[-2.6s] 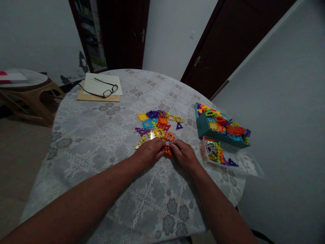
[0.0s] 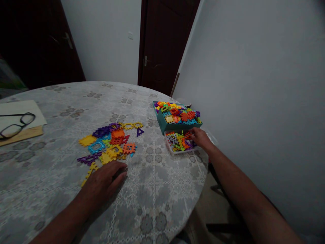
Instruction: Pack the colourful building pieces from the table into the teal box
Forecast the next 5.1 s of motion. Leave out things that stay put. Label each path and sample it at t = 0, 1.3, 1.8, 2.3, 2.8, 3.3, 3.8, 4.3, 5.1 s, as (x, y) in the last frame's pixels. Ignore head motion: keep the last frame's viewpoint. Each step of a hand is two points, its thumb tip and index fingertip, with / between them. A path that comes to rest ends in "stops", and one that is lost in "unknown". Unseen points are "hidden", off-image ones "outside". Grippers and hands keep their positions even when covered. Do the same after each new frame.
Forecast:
solid yellow square piece: (107, 157) (107, 157) (107, 157) (107, 157) (111, 161) (108, 163) (110, 162) (107, 164) (97, 158)
yellow square piece with hole: (115, 151) (115, 151) (115, 151) (115, 151) (116, 156) (110, 158) (92, 155) (100, 157) hidden
left hand: (125, 173)/(125, 170) (58, 151)/(57, 152) (92, 161)/(91, 154) (99, 176)/(98, 159) (104, 169)/(104, 161) (105, 163)/(108, 157) (88, 157)/(88, 150) (97, 159)/(100, 154) (94, 157)/(94, 148)

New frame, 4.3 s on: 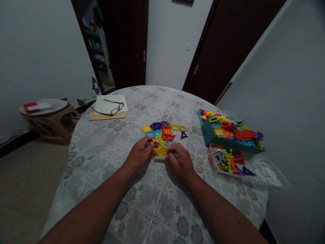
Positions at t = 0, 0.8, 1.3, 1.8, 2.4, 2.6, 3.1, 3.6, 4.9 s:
solid yellow square piece: (161, 151) (154, 143) (155, 145) (155, 144) (155, 145) (158, 147) hidden hidden hidden
orange square piece: hidden (176, 149) (179, 143) (181, 142) (176, 142) (162, 148) (158, 146) (147, 138) (166, 149)
left hand: (156, 144)/(157, 141) (154, 142)/(153, 135) (154, 144)/(154, 137) (153, 144)/(153, 136) (155, 144)/(155, 138) (159, 146)/(159, 140) (158, 144)/(158, 137) (146, 138)/(147, 133) (162, 151)/(164, 140)
right hand: (171, 154)/(168, 154) (177, 153)/(174, 147) (181, 145)/(179, 145) (182, 145)/(181, 141) (177, 148)/(176, 143) (167, 154)/(166, 149) (170, 152)/(166, 145) (171, 154)/(169, 148) (163, 153)/(164, 148)

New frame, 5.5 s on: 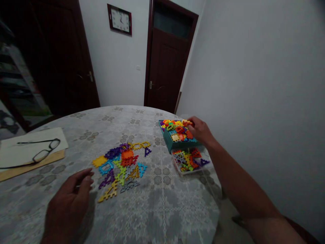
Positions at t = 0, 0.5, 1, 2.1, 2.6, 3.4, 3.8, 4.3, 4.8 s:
orange square piece: (187, 123) (189, 132) (190, 133) hidden hidden hidden hidden hidden hidden
long yellow triangle piece: (109, 193) (109, 193) (109, 193) (112, 194) (113, 192) (121, 192) (121, 193) (118, 189) (120, 189)
long grey triangle piece: (130, 186) (130, 186) (130, 186) (123, 191) (124, 194) (121, 197) (125, 196) (121, 192) (120, 194)
blue triangle piece: (142, 169) (142, 169) (142, 169) (142, 169) (142, 169) (142, 169) (142, 169) (145, 177) (122, 206)
left hand: (89, 176)/(91, 173) (94, 178)/(96, 175) (93, 177)/(96, 176) (111, 201)/(113, 192) (111, 202)/(113, 194) (116, 194)/(120, 197) (118, 199)/(120, 199) (116, 195)/(118, 195) (117, 196)/(119, 197)
right hand: (189, 126)/(186, 123) (191, 129)/(189, 126) (194, 134)/(190, 128) (135, 192)/(129, 184) (134, 191)/(132, 188) (132, 194)/(132, 195) (137, 182)/(133, 180) (149, 177)/(148, 177) (125, 203)/(129, 201)

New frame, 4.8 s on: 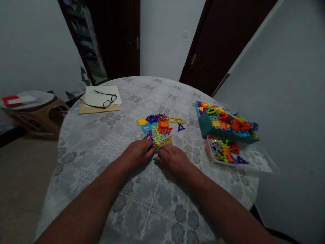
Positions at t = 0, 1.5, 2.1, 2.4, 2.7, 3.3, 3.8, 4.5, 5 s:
blue triangle piece: (155, 159) hidden (158, 152) (159, 152) (158, 152) (158, 152) (158, 150) (156, 151) (155, 151)
mustard yellow triangle piece: (167, 141) (167, 141) (167, 141) (167, 141) (167, 141) (164, 143) (171, 150) (160, 152) (160, 153)
left hand: (153, 150)/(153, 152) (153, 157)/(155, 156) (154, 154)/(156, 151) (150, 155)/(155, 152) (150, 154)/(155, 150) (151, 154)/(153, 153) (151, 153)/(153, 152) (154, 154)/(155, 153) (154, 155)/(156, 152)
right hand: (157, 158)/(160, 158) (157, 156)/(154, 152) (160, 154)/(161, 153) (165, 152)/(164, 153) (164, 153)/(162, 153) (168, 146)/(167, 140) (174, 150)/(175, 152) (160, 155)/(161, 155) (167, 144)/(165, 140)

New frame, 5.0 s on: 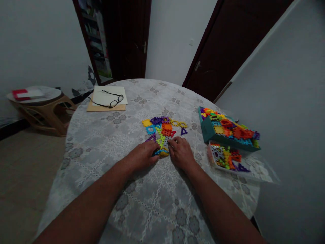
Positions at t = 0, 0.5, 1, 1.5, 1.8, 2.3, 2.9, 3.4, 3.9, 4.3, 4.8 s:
long yellow triangle piece: hidden (162, 148) hidden hidden hidden (161, 150) (160, 147) (169, 156) hidden hidden hidden
blue triangle piece: (158, 152) (159, 151) (162, 150) (161, 148) (160, 150) (161, 153) (160, 150) (169, 160) hidden hidden hidden
light grey triangle piece: (168, 141) (174, 151) (167, 154) (165, 154) (163, 152) (163, 155) hidden hidden hidden hidden hidden
left hand: (158, 157)/(160, 154) (157, 155)/(158, 152) (159, 154)/(160, 152) (158, 153)/(160, 150) (159, 153)/(161, 151) (156, 152)/(161, 151) (160, 155)/(162, 147) (167, 162)/(166, 153) (168, 163)/(166, 157) stops
right hand: (170, 147)/(168, 143) (177, 151)/(176, 153) (168, 154)/(168, 155) (171, 154)/(168, 153) (167, 153)/(165, 152) (168, 156)/(162, 145) (163, 157)/(161, 146) (171, 165)/(172, 160) (248, 161)/(248, 156) (241, 163)/(238, 157) (244, 162)/(239, 151)

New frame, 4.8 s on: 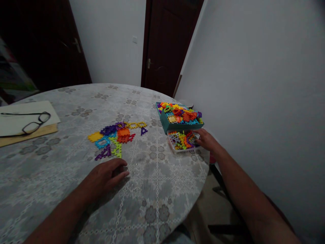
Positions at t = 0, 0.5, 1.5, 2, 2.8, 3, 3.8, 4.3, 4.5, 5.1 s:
lime green triangle piece: (117, 150) (117, 150) (121, 164) (119, 163) (118, 164) (117, 163) (115, 160) (117, 158) (116, 159) (113, 155)
long purple triangle piece: (104, 154) (104, 155) (106, 156) (104, 154) (110, 155) (109, 155) (110, 160) (112, 156) (112, 156) (105, 154)
small purple triangle piece: (144, 131) (144, 131) (144, 131) (144, 131) (144, 131) (144, 131) (144, 131) (142, 133) (144, 133) (126, 156)
left hand: (128, 172)/(126, 169) (106, 156)/(108, 157) (104, 162)/(104, 157) (105, 158)/(104, 163) (105, 159)/(109, 158) (104, 159)/(108, 158) (111, 163)/(112, 162) (109, 163)/(112, 160) (109, 163)/(112, 160) (106, 160)/(108, 157)
right hand: (197, 140)/(192, 132) (181, 147)/(177, 145) (124, 161)/(125, 159) (117, 170)/(119, 162) (116, 171)/(116, 162) (116, 168)/(116, 162) (116, 160)/(113, 160) (142, 138)/(139, 132) (145, 139)/(144, 135) (129, 156)/(129, 157)

